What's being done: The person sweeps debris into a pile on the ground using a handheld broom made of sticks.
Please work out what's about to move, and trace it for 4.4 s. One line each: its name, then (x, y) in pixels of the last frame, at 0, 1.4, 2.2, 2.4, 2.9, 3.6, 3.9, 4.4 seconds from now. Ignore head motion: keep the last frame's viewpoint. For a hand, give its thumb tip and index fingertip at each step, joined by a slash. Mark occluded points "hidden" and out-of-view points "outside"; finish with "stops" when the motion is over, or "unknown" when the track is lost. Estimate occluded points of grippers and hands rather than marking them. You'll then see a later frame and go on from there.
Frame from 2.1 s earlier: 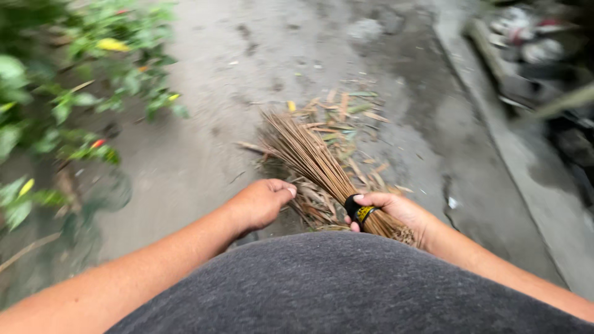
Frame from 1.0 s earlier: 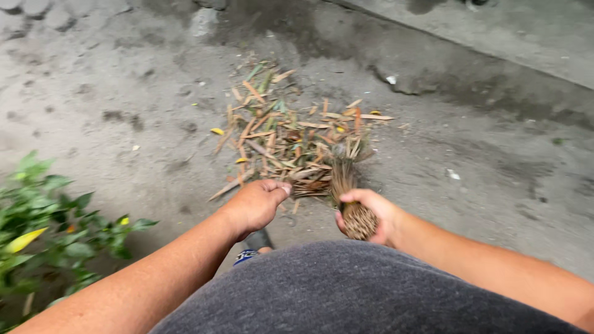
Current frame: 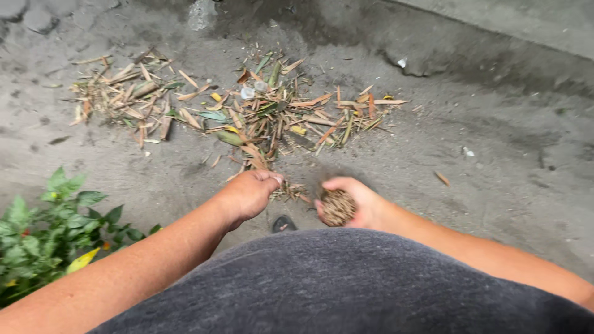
stick broom with black band: (337, 204) (386, 165) (531, 154) (552, 133) (424, 90) (419, 61) (417, 43) (394, 41)
pile of dry leaves and debris: (241, 109) (241, 109) (241, 109) (241, 109) (254, 82) (232, 76) (228, 62) (203, 60)
left hand: (280, 182)/(285, 182) (318, 138)/(322, 139) (433, 85)/(429, 91) (439, 65)/(432, 74) (394, 62)/(389, 71) (342, 31)/(340, 43) (354, 18)/(353, 27) (315, 13)/(312, 25)
right hand: (326, 187)/(324, 195) (379, 156)/(378, 164) (555, 156)/(544, 166) (583, 144)/(562, 152) (434, 93)/(427, 105) (418, 63)/(417, 75) (438, 48)/(425, 59) (396, 40)/(396, 53)

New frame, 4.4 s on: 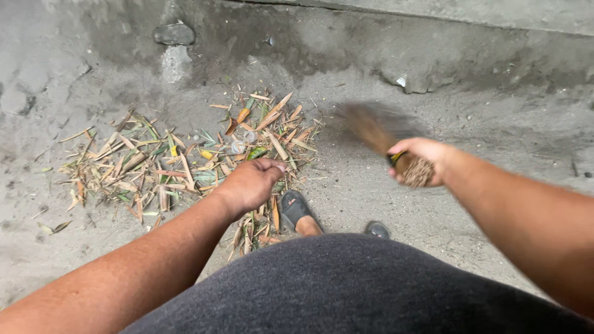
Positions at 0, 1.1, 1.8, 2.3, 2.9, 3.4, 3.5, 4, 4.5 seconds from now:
stick broom with black band: (388, 148) (383, 137) (304, 123) (240, 111) (251, 76) (267, 15) outside outside outside
pile of dry leaves and debris: (200, 167) (200, 167) (200, 167) (141, 162) (155, 135) stops
left hand: (283, 170)/(284, 170) (257, 128)/(263, 132) (211, 133)/(222, 133) (185, 129)/(196, 132) (192, 102)/(200, 110) (220, 4)/(226, 22) outside/(223, 14) outside outside
right hand: (390, 152)/(392, 159) (378, 141)/(382, 149) (312, 129)/(315, 135) (255, 107)/(260, 115) (245, 66)/(249, 75) (266, 9)/(273, 22) outside/(273, 6) outside outside

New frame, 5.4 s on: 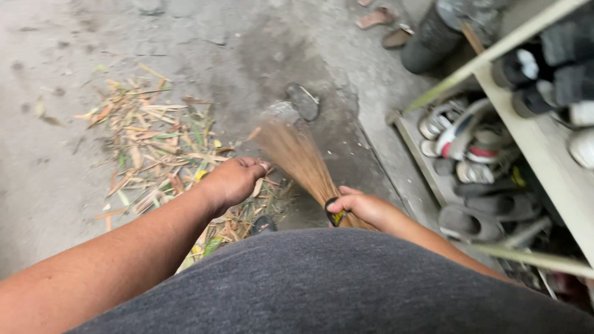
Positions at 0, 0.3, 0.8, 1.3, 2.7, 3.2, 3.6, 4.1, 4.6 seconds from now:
stick broom with black band: (316, 182) (320, 162) (308, 119) (345, 167) (342, 252) outside (319, 244) (319, 245) (286, 275)
pile of dry leaves and debris: (172, 156) (172, 156) (172, 156) (172, 156) (172, 156) (172, 156) (206, 207) (215, 198) (208, 193)
left hand: (267, 167)/(270, 172) (247, 160)/(251, 163) (246, 139)/(246, 143) (313, 173)/(305, 178) outside outside outside outside outside
right hand: (335, 204)/(335, 196) (328, 170)/(327, 178) (333, 112)/(321, 122) (361, 131)/(358, 141) (339, 237)/(343, 234) outside/(364, 332) (323, 246)/(319, 243) (321, 252)/(321, 249) (278, 268)/(282, 262)

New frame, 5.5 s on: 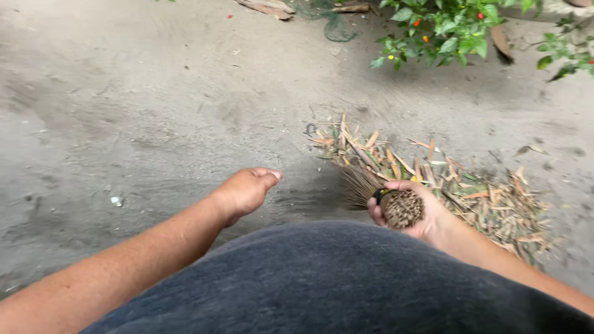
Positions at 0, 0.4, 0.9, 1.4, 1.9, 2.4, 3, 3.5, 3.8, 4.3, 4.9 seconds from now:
stick broom with black band: (379, 195) (329, 158) (389, 129) (406, 111) (421, 108) (425, 187) (496, 254) outside outside outside outside
pile of dry leaves and debris: (450, 190) (438, 170) (480, 132) (481, 128) (479, 171) (479, 171) (479, 171) outside (579, 219) stops
left hand: (280, 177)/(282, 180) (300, 147)/(301, 151) (323, 115)/(320, 123) (322, 102)/(316, 113) (346, 91)/(338, 103) (388, 148)/(385, 153) (452, 201)/(440, 201) (586, 258)/(559, 255) outside/(581, 266) outside/(591, 269) outside
right hand: (384, 188)/(380, 192) (338, 151)/(333, 161) (389, 121)/(380, 128) (410, 95)/(405, 106) (456, 109)/(447, 111) (446, 192)/(438, 197) (518, 264)/(505, 272) outside outside outside outside

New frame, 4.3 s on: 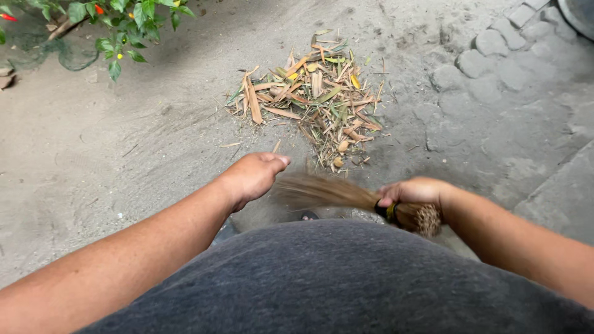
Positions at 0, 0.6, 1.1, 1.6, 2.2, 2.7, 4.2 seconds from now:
stick broom with black band: (362, 199) (428, 190) (361, 194) (381, 113) (259, 138) (206, 98) outside
pile of dry leaves and debris: (314, 100) (314, 100) (314, 100) (320, 85) (320, 79) stops
left hand: (286, 161)/(288, 164) (319, 157)/(319, 162) (313, 148)/(312, 156) (271, 148)/(271, 156) (222, 122)/(232, 126) (148, 87)/(161, 96) (176, 7)/(187, 18)
right hand: (378, 201)/(373, 196) (444, 197)/(439, 184) (385, 204)/(375, 189) (386, 122)/(386, 130) (264, 131)/(268, 138) (208, 98)/(212, 109) outside

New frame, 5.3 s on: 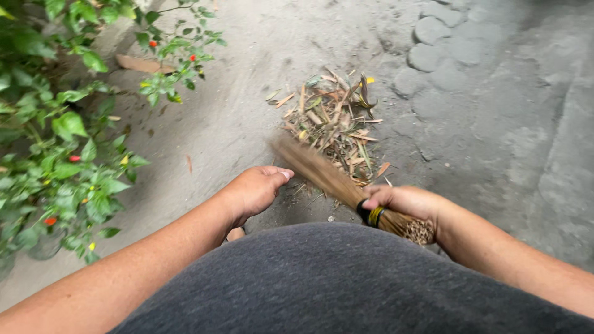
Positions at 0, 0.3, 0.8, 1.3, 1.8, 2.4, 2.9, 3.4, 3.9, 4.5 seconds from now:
stick broom with black band: (348, 192) (338, 178) (283, 156) (298, 164) (302, 175) (369, 158) (369, 110) (420, 136) (468, 93) (469, 18)
pile of dry leaves and debris: (331, 125) (331, 125) (302, 90) (308, 85) (340, 81) (340, 81) (351, 56) (364, 97) stops
left hand: (289, 176)/(294, 177) (267, 150)/(275, 154) (210, 113)/(222, 120) (235, 108)/(243, 119) (279, 95)/(283, 105) (328, 69)/(328, 80) (355, 69)/(352, 81) (398, 48)/(391, 62) (435, 7)/(423, 24) outside
right hand: (368, 205)/(358, 203) (349, 186)/(353, 192) (277, 175)/(295, 163) (291, 194)/(293, 193) (313, 161)/(303, 161) (364, 171)/(353, 175) (374, 126)/(364, 133) (422, 129)/(414, 135) (463, 87)/(455, 94) (474, 14)/(462, 25)

